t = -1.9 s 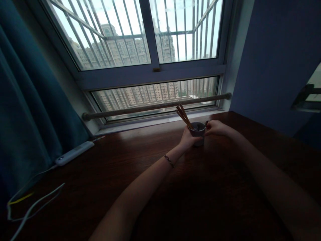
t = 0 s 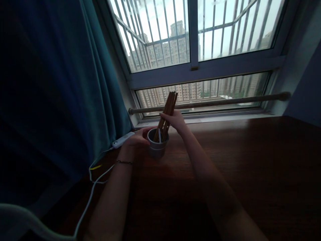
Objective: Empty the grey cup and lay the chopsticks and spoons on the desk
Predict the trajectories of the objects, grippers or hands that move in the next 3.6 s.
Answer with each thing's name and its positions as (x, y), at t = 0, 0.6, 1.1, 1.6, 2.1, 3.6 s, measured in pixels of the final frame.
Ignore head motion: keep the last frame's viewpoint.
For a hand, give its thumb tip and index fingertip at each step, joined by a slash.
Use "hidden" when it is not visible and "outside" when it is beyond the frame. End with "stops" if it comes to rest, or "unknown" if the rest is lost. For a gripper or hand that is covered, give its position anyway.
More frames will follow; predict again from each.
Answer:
grey cup: (157, 143) (134, 138) (134, 142) (133, 142) (136, 142) (138, 142)
bunch of wooden chopsticks: (167, 116) (158, 146) (154, 160) (153, 165) stops
white ceramic spoon: (160, 136) (139, 132) (139, 135) (139, 136) (142, 137) (148, 137)
metal spoons: hidden (149, 129) (152, 133) (152, 135) (154, 136) (157, 132)
left hand: (155, 133)/(159, 129) (136, 139)/(138, 126) (137, 142)/(139, 131) (138, 143)/(141, 132) (140, 143)/(143, 132) (142, 144)/(145, 131)

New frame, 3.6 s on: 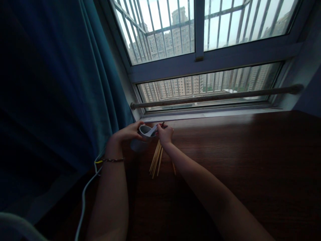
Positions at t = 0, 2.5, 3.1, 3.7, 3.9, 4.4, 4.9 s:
bunch of wooden chopsticks: (157, 158) (160, 139) (151, 154) stops
white ceramic spoon: (152, 131) (174, 117) (169, 135) (167, 144) (164, 147) (162, 144) (160, 142)
metal spoons: (161, 127) (172, 126) (169, 145) (162, 156) stops
left hand: (147, 138)/(148, 125) (166, 146)/(163, 144) (167, 130)/(165, 133) (169, 136)/(166, 141) (167, 136)/(164, 141) (164, 135)/(161, 139) (162, 133)/(159, 137)
right hand: (157, 123)/(157, 125) (183, 103)/(182, 103) (170, 123)/(171, 124) (166, 134)/(167, 135) (166, 135)/(167, 136) (166, 131)/(167, 135) (164, 134)/(168, 137)

